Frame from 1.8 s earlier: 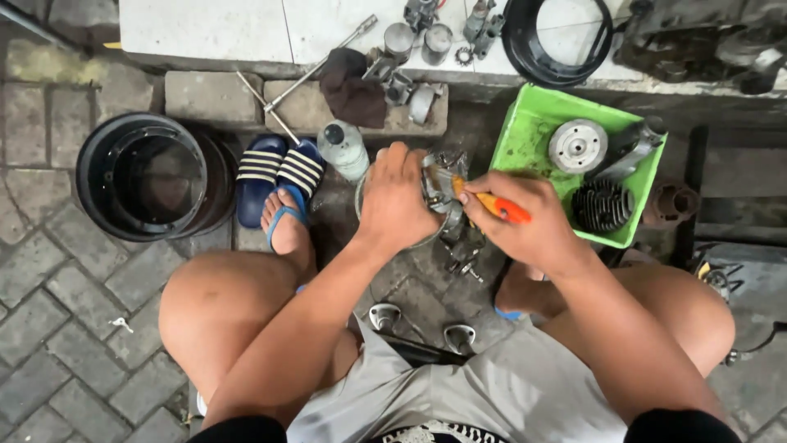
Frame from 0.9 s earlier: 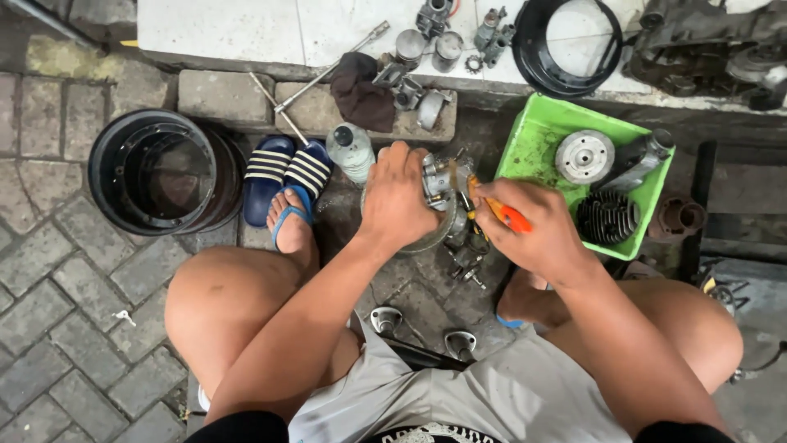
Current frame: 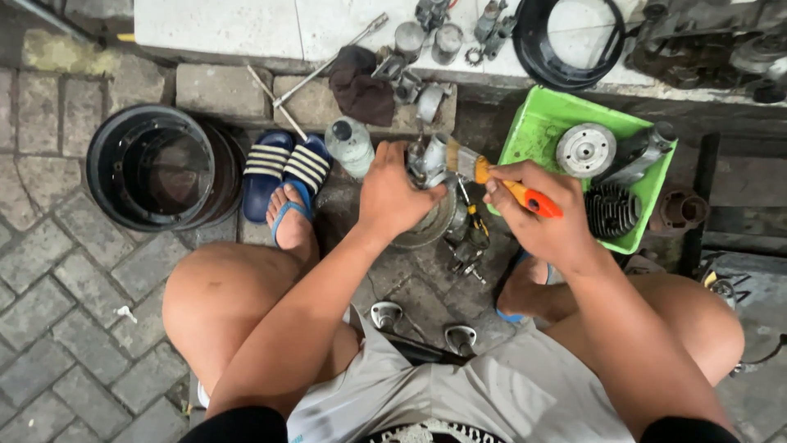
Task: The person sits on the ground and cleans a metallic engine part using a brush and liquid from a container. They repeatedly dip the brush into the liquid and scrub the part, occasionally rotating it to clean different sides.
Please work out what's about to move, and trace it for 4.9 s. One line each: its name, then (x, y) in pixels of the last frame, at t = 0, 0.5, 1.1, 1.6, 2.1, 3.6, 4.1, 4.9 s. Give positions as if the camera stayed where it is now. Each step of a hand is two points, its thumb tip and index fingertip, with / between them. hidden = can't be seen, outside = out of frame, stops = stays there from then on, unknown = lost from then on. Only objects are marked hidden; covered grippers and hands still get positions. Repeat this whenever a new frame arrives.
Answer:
silver metal carburetor: (427, 165) (429, 165) (431, 172) (431, 171) (432, 170) (422, 163) (413, 155) (414, 147)
orange-handled paintbrush: (504, 181) (517, 167) (501, 178) (511, 164) (515, 164) (500, 198) (496, 195) (490, 196)
left hand: (443, 190)/(410, 150) (422, 154)/(425, 134) (429, 163)/(435, 142) (411, 156)/(424, 141) (415, 147)/(421, 148) (422, 138)/(385, 136) (418, 147)/(398, 140) (417, 142)/(394, 139)
right hand: (488, 186)/(487, 179) (503, 167)/(502, 158) (480, 175)/(480, 167) (496, 164)/(493, 156) (502, 162)/(500, 154) (489, 201)/(485, 192) (482, 196)/(477, 190) (477, 197)/(476, 191)

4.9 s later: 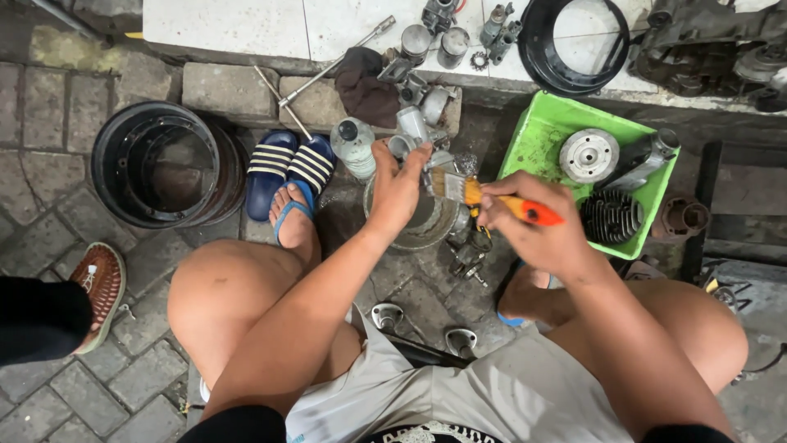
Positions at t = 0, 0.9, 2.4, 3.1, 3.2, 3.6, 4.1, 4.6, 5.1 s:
orange-handled paintbrush: (496, 199) (500, 183) (473, 228) (476, 229) (472, 225) (471, 218) (461, 229) stops
left hand: (423, 145)/(400, 142) (430, 155)/(403, 140) (415, 144)/(397, 152) (424, 145)/(394, 145) (429, 141)/(379, 143) (419, 143)/(393, 151) (414, 145)/(383, 152) (416, 142)/(394, 154) (401, 138)/(382, 149)
right hand: (482, 200)/(481, 194) (495, 186)/(488, 180) (465, 231)/(467, 228) (465, 233)/(462, 228) (467, 231)/(469, 223) (456, 223)/(455, 216) (452, 239)/(454, 227) (447, 233)/(459, 235) (449, 235)/(467, 245)

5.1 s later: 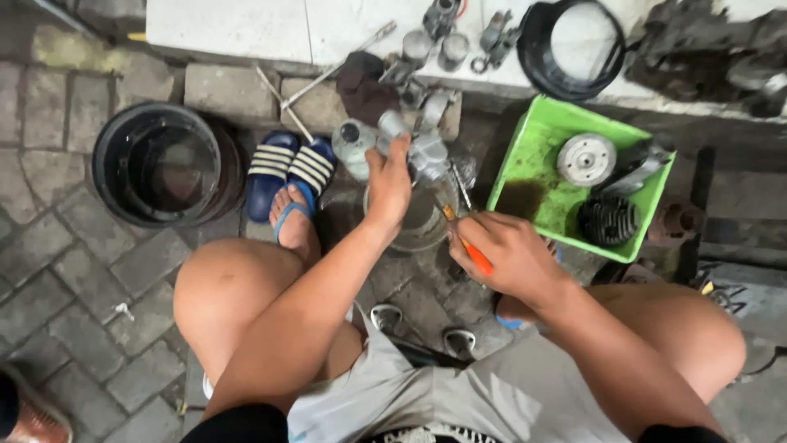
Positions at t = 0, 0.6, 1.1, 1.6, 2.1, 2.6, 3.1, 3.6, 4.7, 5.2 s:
silver metal carburetor: (416, 145) (430, 151) (428, 153) (434, 159) (431, 159) (429, 154) (428, 147) (423, 144) (437, 151) (434, 150)
orange-handled paintbrush: (461, 234) (519, 195) (519, 199) (493, 221) (496, 219) (479, 226) (478, 218) (467, 241) (481, 223) (474, 221)
left hand: (404, 139)/(384, 150) (421, 148)/(412, 124) (407, 143)/(415, 151) (411, 149)/(426, 140) (408, 153)/(421, 142) (403, 148)/(416, 136) (393, 144)/(399, 128) (392, 147)/(401, 119) (410, 140)/(419, 111) (408, 142)/(420, 113)
right hand: (451, 235)/(469, 245) (509, 192)/(508, 181) (507, 196)/(510, 188) (483, 216)/(482, 214) (489, 214)/(487, 212) (468, 227)/(469, 225) (462, 219)/(458, 213) (450, 240)/(447, 234) (472, 219)/(468, 213) (461, 221)/(462, 216)

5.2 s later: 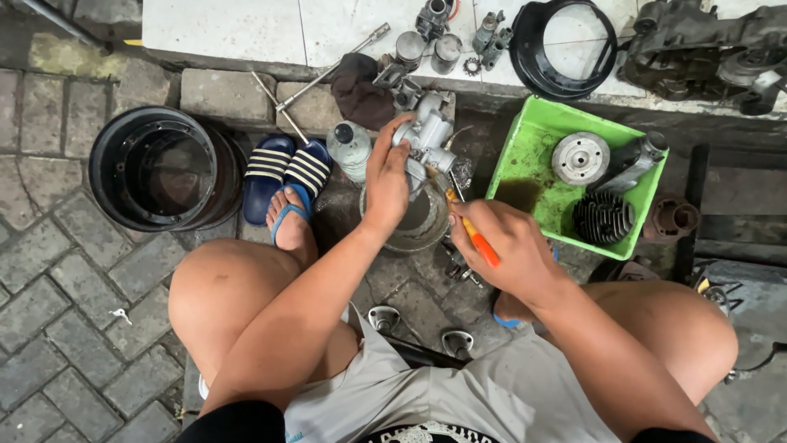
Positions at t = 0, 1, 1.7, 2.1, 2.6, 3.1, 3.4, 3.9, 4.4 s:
silver metal carburetor: (425, 149) (420, 155) (420, 154) (418, 150) (418, 145) (420, 156) (426, 165) (431, 163) (436, 163)
orange-handled paintbrush: (464, 218) (473, 224) (475, 220) (480, 216) (477, 214) (480, 214) (505, 190) (508, 187) (504, 197)
left hand: (399, 142)/(411, 113) (389, 149)/(404, 121) (393, 143)/(407, 120) (388, 146)/(401, 121) (383, 146)/(398, 147) (392, 147)/(399, 155) (401, 153)/(407, 159) (406, 153)/(415, 160) (412, 146)/(425, 156)
right hand: (452, 218)/(452, 213) (463, 218)/(461, 214) (468, 222)/(463, 217) (471, 213)/(468, 213) (466, 215)/(460, 211) (466, 213)/(459, 211) (493, 190)/(487, 182) (501, 183)/(492, 178) (499, 195)/(489, 186)

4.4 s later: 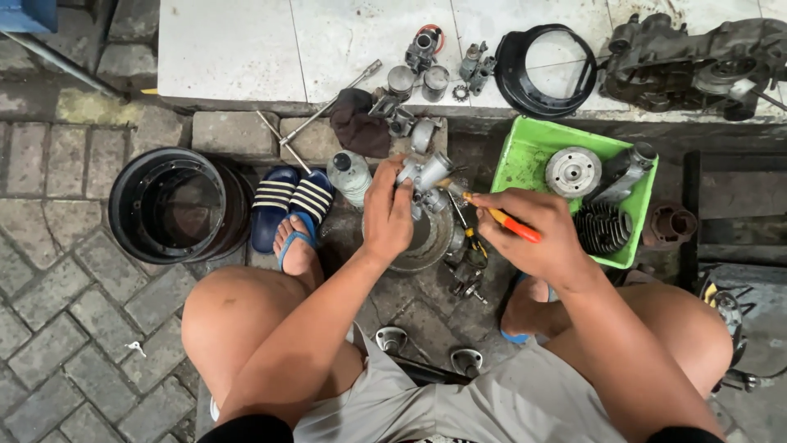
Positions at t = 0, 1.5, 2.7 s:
left hand: (401, 169)/(414, 177) (414, 189)/(417, 192) (393, 175)/(397, 179)
right hand: (484, 209)/(473, 201) (488, 211)/(479, 206) (488, 196)/(481, 186)

